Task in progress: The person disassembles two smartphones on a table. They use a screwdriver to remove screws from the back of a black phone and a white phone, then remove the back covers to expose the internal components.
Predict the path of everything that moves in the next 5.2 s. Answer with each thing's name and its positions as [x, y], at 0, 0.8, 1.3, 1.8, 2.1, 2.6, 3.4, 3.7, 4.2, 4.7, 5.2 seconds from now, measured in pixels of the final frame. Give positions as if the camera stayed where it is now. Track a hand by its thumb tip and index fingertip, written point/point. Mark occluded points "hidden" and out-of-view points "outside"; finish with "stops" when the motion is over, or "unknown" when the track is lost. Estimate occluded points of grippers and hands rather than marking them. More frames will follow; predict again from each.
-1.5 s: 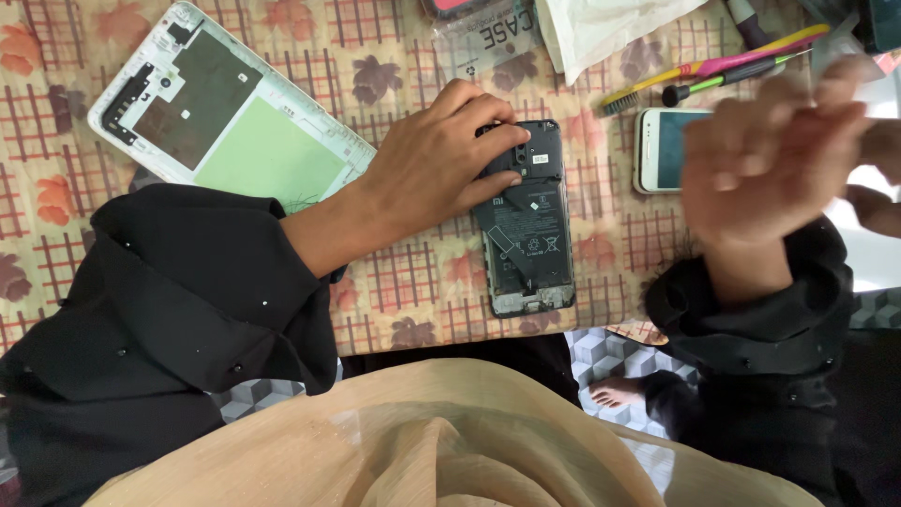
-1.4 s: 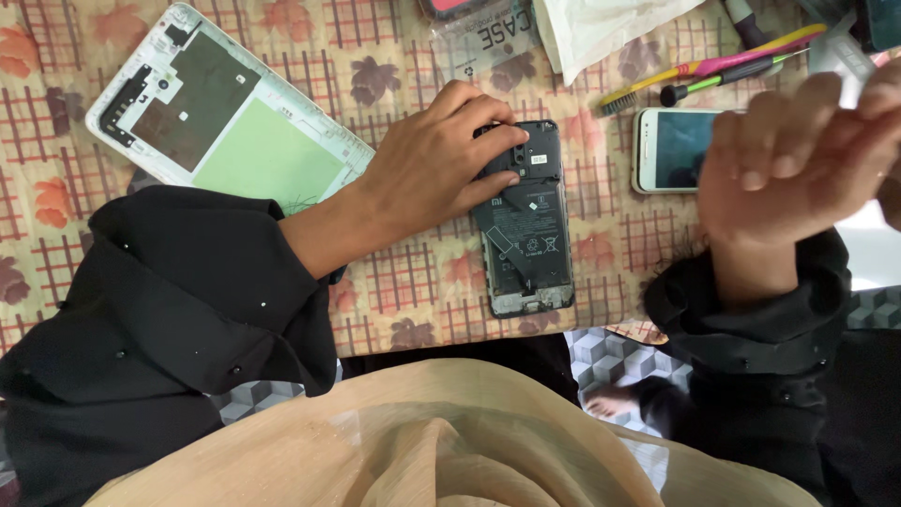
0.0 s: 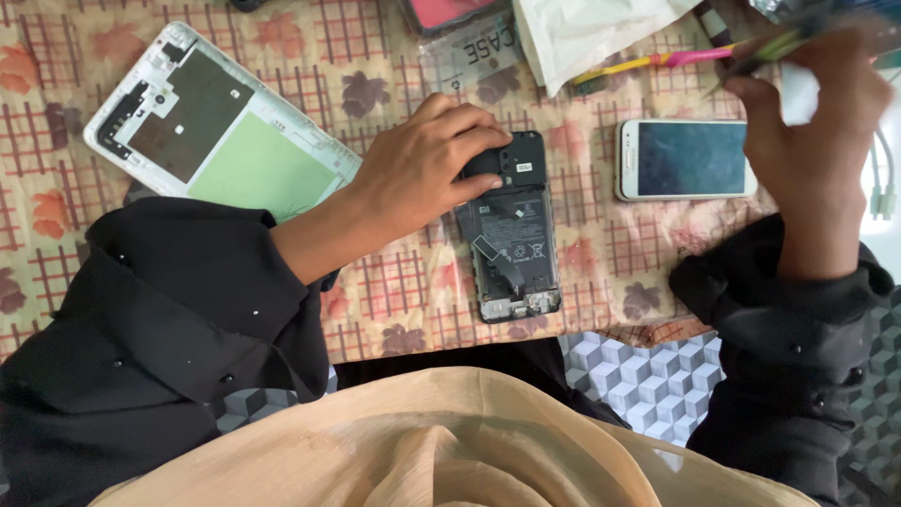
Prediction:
small black motherboard cover: [511, 161] [509, 163] [508, 165] [514, 154] [494, 128] [497, 136] [427, 117] [403, 114] stops
green and black screwdriver: [771, 46] [589, 124] [604, 135] hidden hidden hidden [646, 172] hidden hidden hidden [594, 224]
left hand: [494, 186]/[501, 142] [505, 186]/[508, 142] [506, 204]/[507, 139] [483, 167]/[509, 142] [460, 136]/[477, 123] [482, 160]/[471, 122] [414, 155]/[383, 105] [471, 200]/[452, 166] [465, 199]/[439, 183] [485, 192]/[457, 176] [476, 194]/[481, 189]
right hand: [737, 90]/[758, 74] [566, 142]/[632, 92] [579, 149]/[659, 111] [559, 224]/[552, 193] [531, 217]/[528, 191] [546, 193]/[534, 175] [558, 233]/[530, 209] [572, 183]/[531, 179] [550, 198]/[523, 198] [531, 230]/[507, 227] [524, 242]/[507, 232]

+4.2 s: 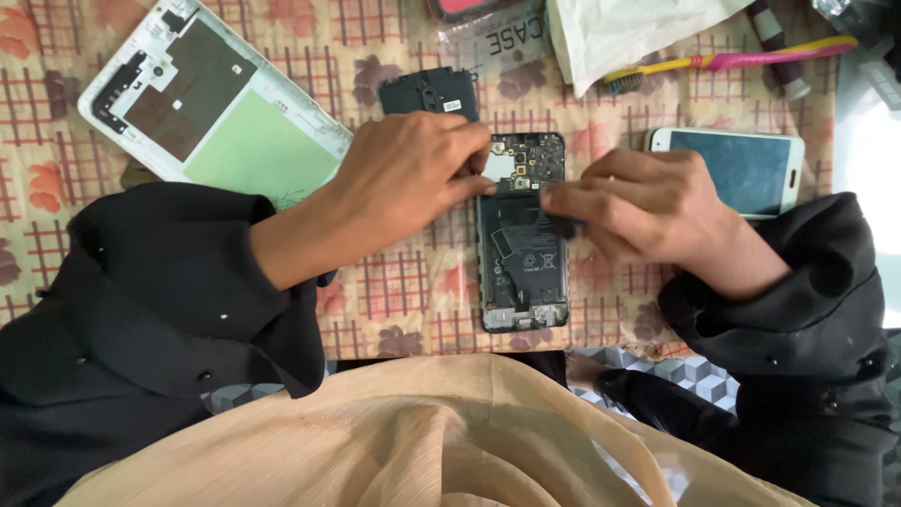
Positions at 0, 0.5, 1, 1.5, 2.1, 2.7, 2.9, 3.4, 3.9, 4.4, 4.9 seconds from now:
small black motherboard cover: [429, 96] [429, 96] [429, 96] [429, 96] [429, 96] [429, 96] [429, 96] [429, 96] [453, 102] [466, 106] [542, 191]
green and black screwdriver: hidden hidden [625, 225] [621, 230] [609, 235] [615, 238] [618, 232] [598, 222] [590, 214] [576, 243] [760, 127]
left hand: [488, 191]/[461, 173] [509, 185]/[482, 166] [500, 187]/[507, 181] [480, 193]/[485, 187] [482, 177]/[465, 189] [493, 191]/[472, 192] [481, 185]/[458, 197] [484, 146]/[496, 153] [452, 144]/[439, 74] [467, 151]/[444, 80] [544, 229]/[537, 155]
right hand: [579, 194]/[551, 193] [555, 227]/[530, 223] [546, 239]/[530, 227] [544, 242]/[522, 230] [548, 242]/[528, 233] [549, 238]/[531, 231] [553, 232]/[538, 224] [566, 210]/[528, 203] [566, 189]/[522, 191] [565, 202]/[516, 192] [682, 145]/[794, 28]

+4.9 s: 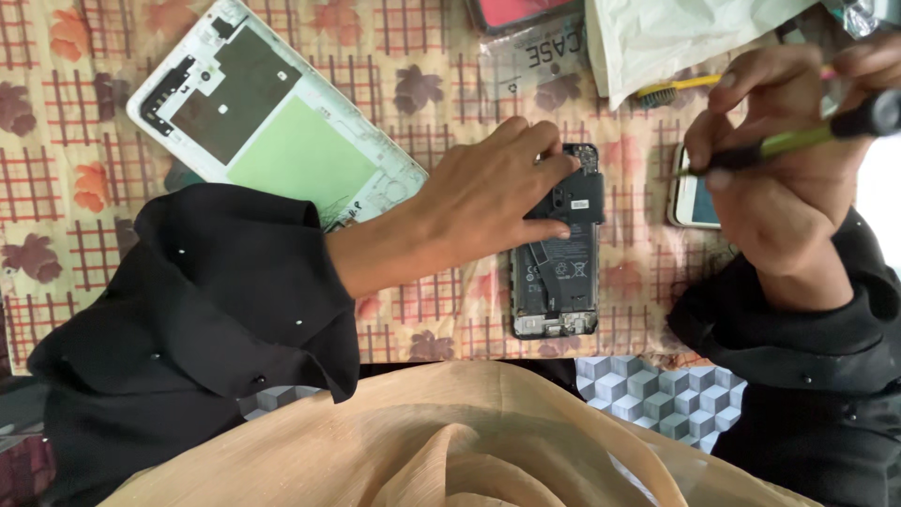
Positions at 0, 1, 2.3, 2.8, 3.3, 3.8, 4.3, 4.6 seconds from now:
small black motherboard cover: [566, 199] [561, 175] [558, 173] [555, 171] [552, 170] [552, 170] [552, 170] [562, 167]
black phone with exposed battery: [556, 242] [556, 242] [556, 242] [556, 242] [556, 242] [556, 242] [561, 235] [577, 230]
green and black screwdriver: [788, 142] [669, 157] [630, 166] [616, 160] [601, 184] [612, 178] [722, 210] [782, 228]
left hand: [564, 236]/[559, 162] [556, 222]/[560, 152] [549, 195]/[562, 146] [549, 201]/[555, 139] [495, 241]/[549, 139] [498, 236]/[556, 134] [504, 246]/[547, 136] [523, 243]/[539, 131]
right hand: [707, 157]/[827, 45] [596, 181]/[729, 135] [596, 180]/[670, 155] [569, 198]/[591, 150] [568, 221]/[607, 188] [564, 186]/[636, 167] [540, 326]/[561, 255] [538, 318]/[628, 220]

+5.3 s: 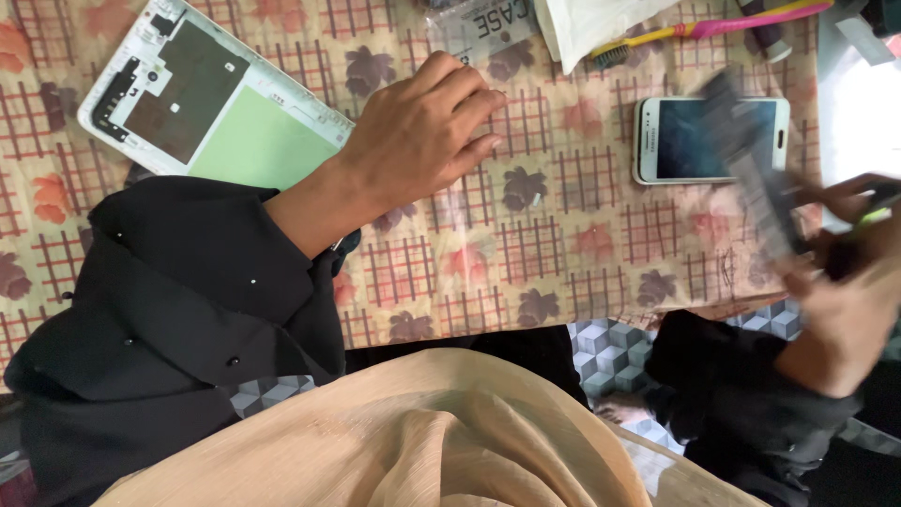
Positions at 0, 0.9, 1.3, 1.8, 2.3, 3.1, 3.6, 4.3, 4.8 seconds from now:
small black motherboard cover: [724, 106] [840, 82] stops
black phone with exposed battery: [755, 176] [819, 157] stops
green and black screwdriver: [873, 217] [792, 137] [743, 146] [640, 133] [701, 224] [593, 290] [591, 291] [573, 256] [603, 234]
white smartphone: [708, 139] [708, 139] [656, 136] [502, 201] [508, 192] [489, 149] [480, 154] [484, 221] [498, 219]
dark phone back cover: hidden hidden [649, 145] [522, 183] [521, 183] [510, 134] [511, 135] [524, 201] [535, 194]
left hand: [491, 145]/[491, 99] [492, 141]/[495, 100] [508, 181]/[524, 83] [499, 141]/[511, 98] [453, 209]/[514, 120] [467, 205]/[509, 92] [471, 204]/[510, 94] [479, 223]/[539, 96] [499, 216]/[501, 97]
right hand: [755, 250]/[816, 203] [720, 202]/[765, 114] [676, 162]/[675, 132] [606, 125]/[590, 141] [729, 240]/[679, 234] [588, 292]/[566, 259] [595, 296]/[568, 260] [563, 269]/[552, 229] [534, 294]/[588, 221]

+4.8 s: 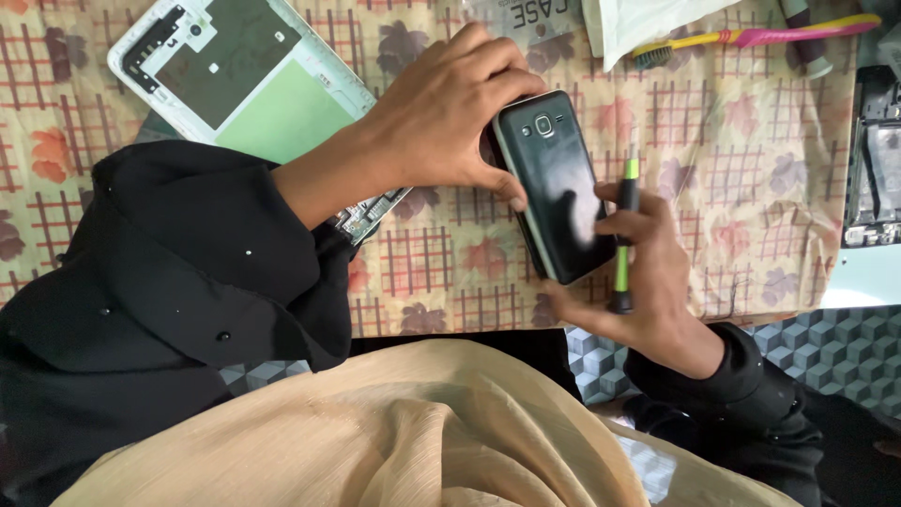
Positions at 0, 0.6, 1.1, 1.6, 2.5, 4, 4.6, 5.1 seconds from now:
green and black screwdriver: [625, 232] [657, 213] [663, 201] [651, 220] [653, 356] [635, 376] [640, 344] [705, 195]
white smartphone: [553, 189] [573, 167] [564, 163] [556, 177] [553, 186] [613, 174] [613, 166] [612, 191]
dark phone back cover: [558, 186] hidden hidden hidden hidden [616, 175] [626, 187] [642, 165]
left hand: [517, 206]/[532, 83] [571, 143]/[537, 61] [551, 134]/[542, 59] [564, 223]/[569, 86] [516, 251]/[560, 59] [537, 233]/[569, 117] [537, 235]/[560, 123] [537, 239]/[567, 122]
right hand: [548, 289]/[611, 217] [665, 234]/[661, 213] [640, 213]/[659, 201] [618, 218]/[640, 211] [603, 332]/[616, 365] [601, 334]/[613, 368] [592, 318]/[598, 342] [652, 203]/[685, 182]

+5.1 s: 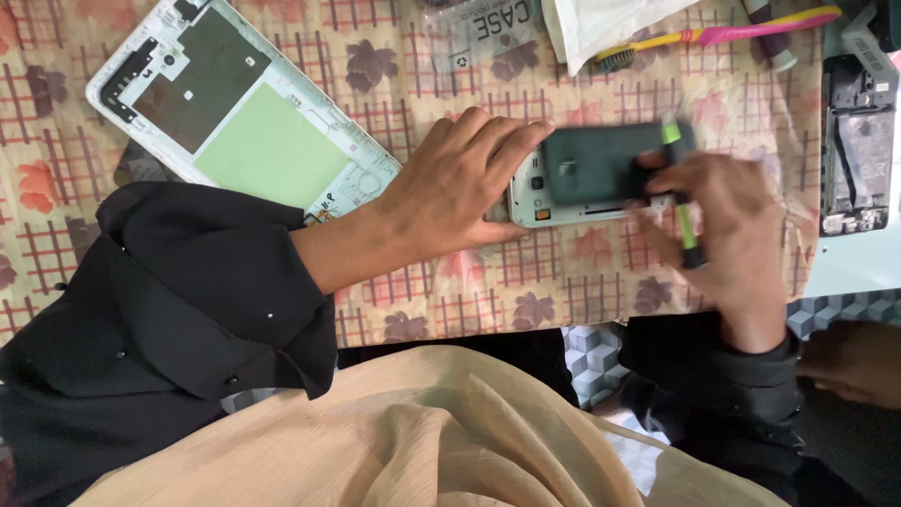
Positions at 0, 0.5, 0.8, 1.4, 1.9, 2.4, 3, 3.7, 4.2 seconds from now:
green and black screwdriver: [680, 190] [700, 111] [759, 110] [625, 220] [632, 225] [706, 259] [680, 257] [668, 271] [660, 260]
white smartphone: [588, 190] [586, 176] [552, 182] [533, 175] [541, 164] [539, 172] [532, 169] stops
dark phone back cover: [617, 163] [635, 111] [701, 92] [719, 98] stops
left hand: [519, 241]/[540, 125] [510, 233]/[538, 155] [469, 199]/[513, 144] [492, 220]/[517, 122] [500, 214]/[521, 118] [508, 243]/[549, 156] [520, 251]/[554, 183] [520, 251]/[555, 183] [526, 258]/[551, 185]
right hand: [629, 200]/[660, 178] [654, 153]/[685, 108] [712, 139]/[753, 123] [563, 258]/[607, 213] [585, 237]/[623, 220] [643, 234]/[652, 222] [641, 254]/[743, 279] [665, 305]/[704, 253] [633, 266]/[722, 260]

